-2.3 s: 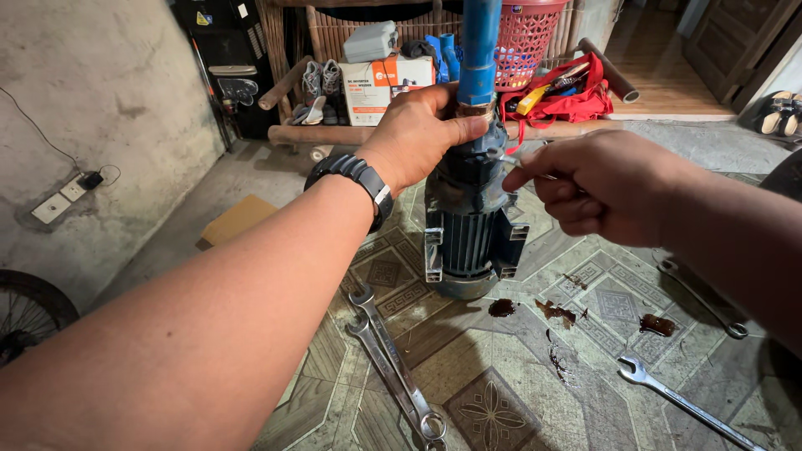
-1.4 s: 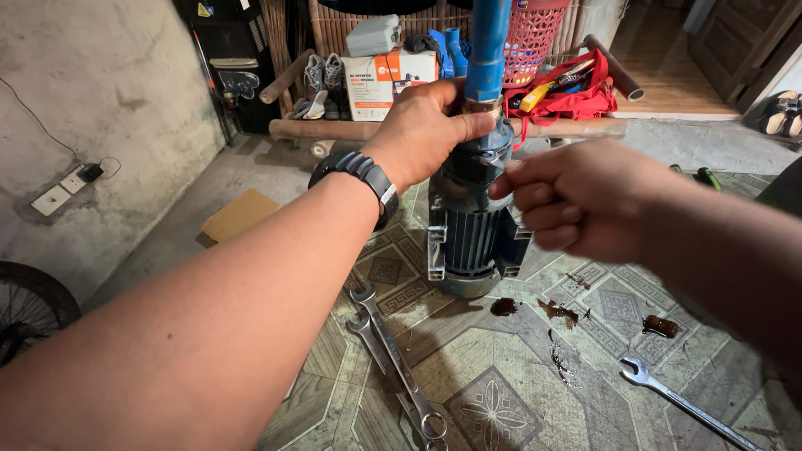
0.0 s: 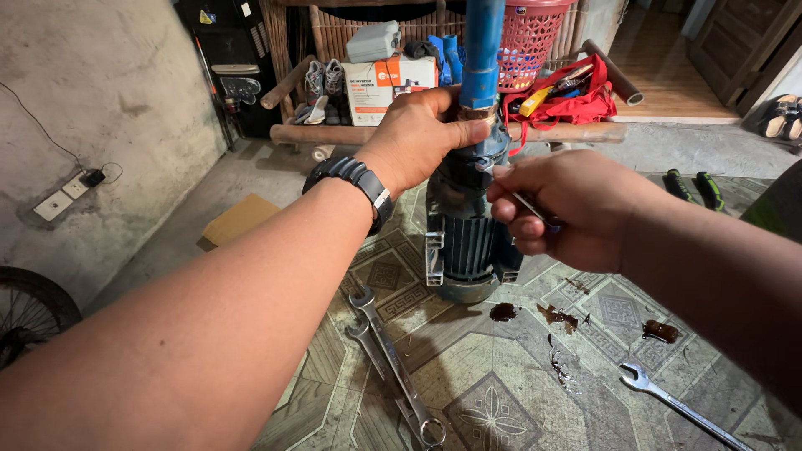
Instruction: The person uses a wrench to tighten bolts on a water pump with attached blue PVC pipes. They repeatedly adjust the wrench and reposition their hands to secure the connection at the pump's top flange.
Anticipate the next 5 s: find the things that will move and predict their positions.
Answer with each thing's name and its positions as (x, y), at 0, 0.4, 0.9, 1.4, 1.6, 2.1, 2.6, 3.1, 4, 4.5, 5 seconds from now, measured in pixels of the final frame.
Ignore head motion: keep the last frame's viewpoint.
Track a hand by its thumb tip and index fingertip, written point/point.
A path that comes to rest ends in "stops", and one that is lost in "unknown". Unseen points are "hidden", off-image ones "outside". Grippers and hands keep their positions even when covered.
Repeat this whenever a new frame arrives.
small silver wrench: (521, 200) (461, 199) (521, 181) (508, 174) (521, 178) (464, 195) (525, 193) (511, 169) (498, 168) (469, 181) (517, 168)
right hand: (501, 171)/(502, 195) (465, 171)/(456, 186) (518, 167)/(495, 197) (507, 169)/(497, 194) (503, 166)/(497, 192) (462, 172)/(453, 189) (532, 189)/(509, 202) (530, 176)/(527, 175) (501, 159)/(497, 192) (460, 174)/(448, 192) (530, 166)/(513, 189)

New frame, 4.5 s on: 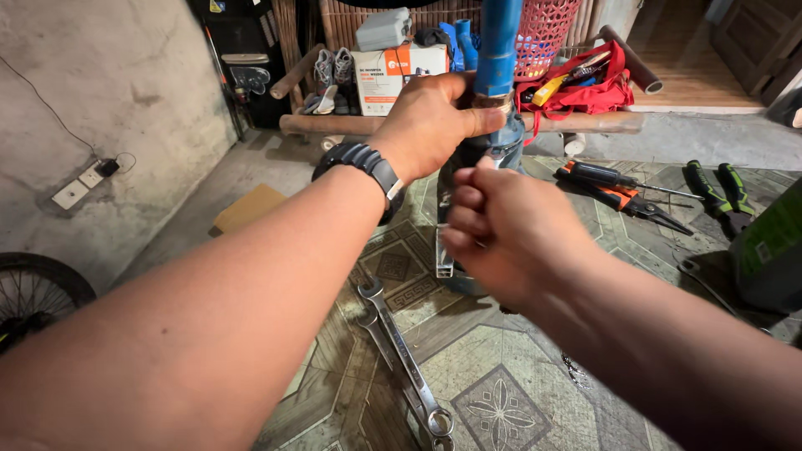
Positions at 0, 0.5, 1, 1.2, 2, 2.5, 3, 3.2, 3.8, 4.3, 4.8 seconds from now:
small silver wrench: (489, 169) (539, 156) (528, 158) (520, 159) (526, 221) (524, 158) (516, 162) (514, 157) (496, 170) (569, 139) (584, 186)
left hand: (501, 118)/(486, 105) (503, 117)/(486, 104) (507, 116)/(486, 104) (504, 114)/(487, 102) (503, 115)/(486, 101) (504, 117)/(487, 102) (504, 116)/(484, 103) (504, 114)/(482, 104) (503, 117)/(485, 105) (504, 114)/(486, 101) (520, 86)/(500, 99)
right hand: (479, 162)/(466, 180) (553, 155)/(534, 178) (532, 143)/(531, 180) (529, 152)/(519, 182) (518, 198)/(492, 216) (537, 155)/(527, 180) (522, 167)/(511, 192) (517, 155)/(509, 184) (496, 171)/(478, 188) (571, 132)/(550, 151) (570, 169)/(561, 182)

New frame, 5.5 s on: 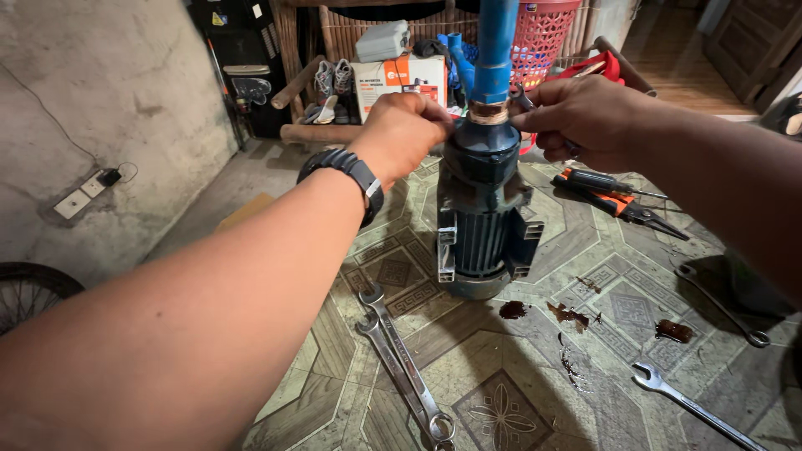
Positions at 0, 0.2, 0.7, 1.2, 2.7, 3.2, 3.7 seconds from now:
small silver wrench: (541, 119) (540, 118) (547, 112) (546, 113) (521, 115) (554, 118) (521, 102)
left hand: (448, 128)/(449, 125) (448, 129)/(450, 128) (442, 128)/(451, 123) (445, 129)/(452, 125) (496, 117)/(477, 112) stops
right hand: (519, 117)/(514, 119) (519, 119)/(517, 123) (521, 117)/(519, 119) (518, 117)/(517, 120) (527, 119)/(532, 123) (552, 126)/(543, 138) (516, 120)/(510, 123)

